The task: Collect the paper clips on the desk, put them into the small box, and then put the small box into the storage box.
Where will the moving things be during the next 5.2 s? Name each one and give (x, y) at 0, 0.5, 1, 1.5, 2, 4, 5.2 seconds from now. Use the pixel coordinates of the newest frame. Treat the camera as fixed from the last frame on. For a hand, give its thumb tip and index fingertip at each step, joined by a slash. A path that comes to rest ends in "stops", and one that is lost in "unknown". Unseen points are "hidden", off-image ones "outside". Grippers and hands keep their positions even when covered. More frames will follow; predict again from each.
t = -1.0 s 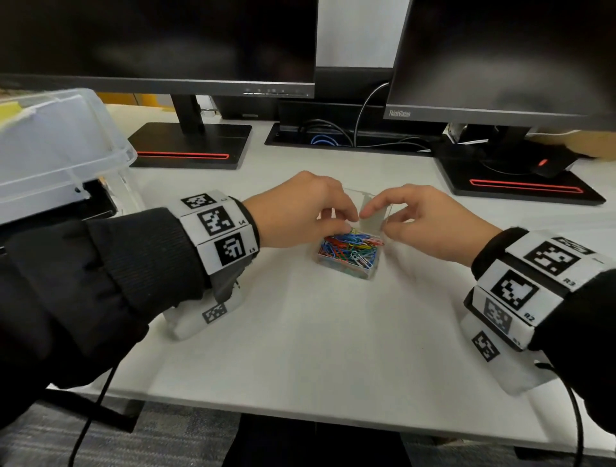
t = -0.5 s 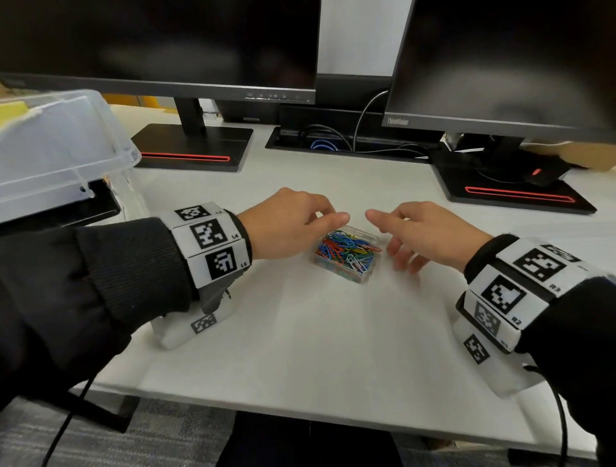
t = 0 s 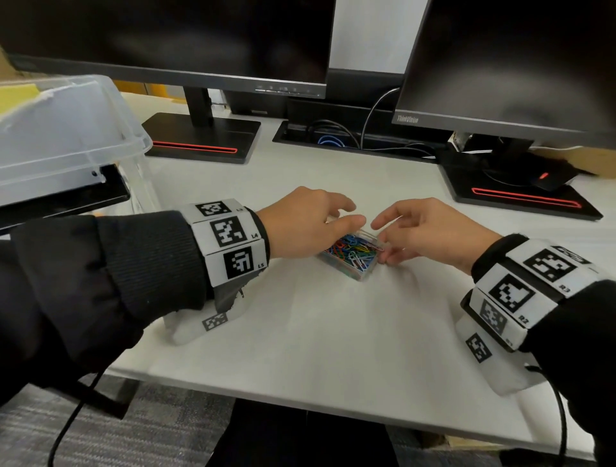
left hand: (364, 214)/(357, 204) (370, 224)/(352, 211) (362, 257)/(362, 235) (362, 272)/(365, 238) (352, 276)/(354, 247) unknown
right hand: (384, 239)/(371, 229) (378, 255)/(366, 237) (358, 277)/(352, 234) (358, 279)/(346, 242) (371, 278)/(376, 247) unknown

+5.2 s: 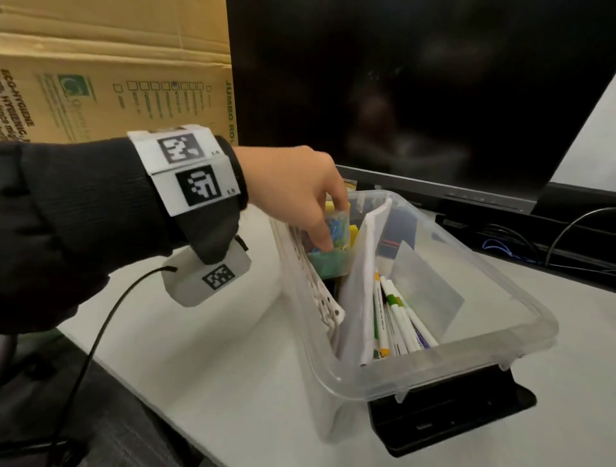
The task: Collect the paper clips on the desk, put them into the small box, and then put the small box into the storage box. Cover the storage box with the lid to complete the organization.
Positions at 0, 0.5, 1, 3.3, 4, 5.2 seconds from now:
clear storage box lid with black handle: hidden hidden hidden hidden (353, 271) (364, 262)

